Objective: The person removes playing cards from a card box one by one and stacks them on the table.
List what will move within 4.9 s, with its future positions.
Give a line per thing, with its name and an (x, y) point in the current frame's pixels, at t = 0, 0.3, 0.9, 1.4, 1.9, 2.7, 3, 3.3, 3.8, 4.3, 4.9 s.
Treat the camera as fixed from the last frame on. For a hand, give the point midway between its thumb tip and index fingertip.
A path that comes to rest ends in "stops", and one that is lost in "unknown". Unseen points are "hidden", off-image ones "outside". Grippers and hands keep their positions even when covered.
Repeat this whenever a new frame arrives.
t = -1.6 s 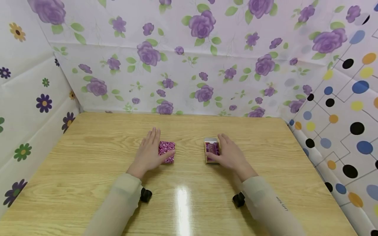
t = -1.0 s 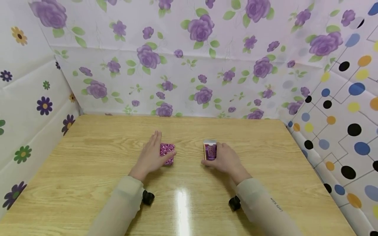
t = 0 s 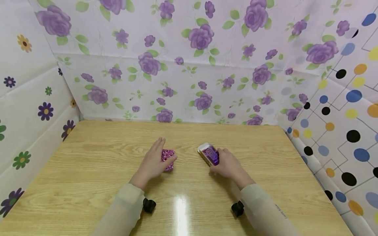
purple card box: (210, 155) (211, 152) (211, 149) (211, 148) (211, 148) stops
right hand: (211, 157) (213, 154) (213, 150) (214, 149) (213, 147) (212, 146) stops

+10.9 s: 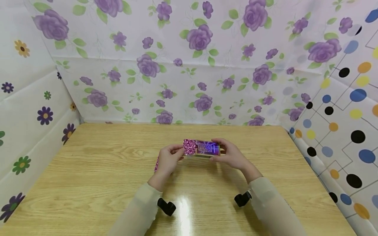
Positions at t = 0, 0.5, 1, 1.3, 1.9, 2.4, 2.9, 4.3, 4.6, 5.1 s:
pink patterned playing card: (190, 147) (189, 147) (188, 147) (188, 147) (186, 147) (185, 147) (185, 145) (181, 144) (180, 144) (177, 145)
left hand: (183, 147) (180, 147) (179, 146) (179, 145) (177, 147) (176, 146) (177, 145) (169, 142) (168, 141) (165, 141)

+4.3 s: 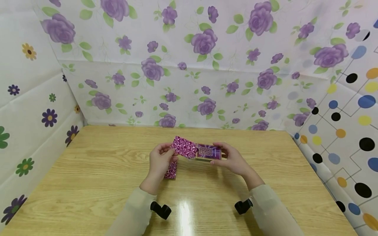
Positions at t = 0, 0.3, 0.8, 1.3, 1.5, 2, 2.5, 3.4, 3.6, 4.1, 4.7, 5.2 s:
pink patterned playing card: (184, 147) (183, 148) (180, 149) (177, 152) (175, 153) (171, 155) (169, 155) (167, 159) (167, 160) (166, 162) (166, 164) (167, 165)
left hand: (172, 146) (171, 145) (168, 144) (165, 144) (164, 144) (162, 143) (160, 143) (159, 147) (158, 147) (159, 149) (158, 150) (160, 153)

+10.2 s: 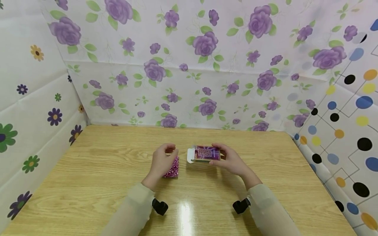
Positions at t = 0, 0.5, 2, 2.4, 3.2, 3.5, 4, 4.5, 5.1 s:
left hand: (175, 147) (179, 148) (187, 150) (188, 151) (189, 153) stops

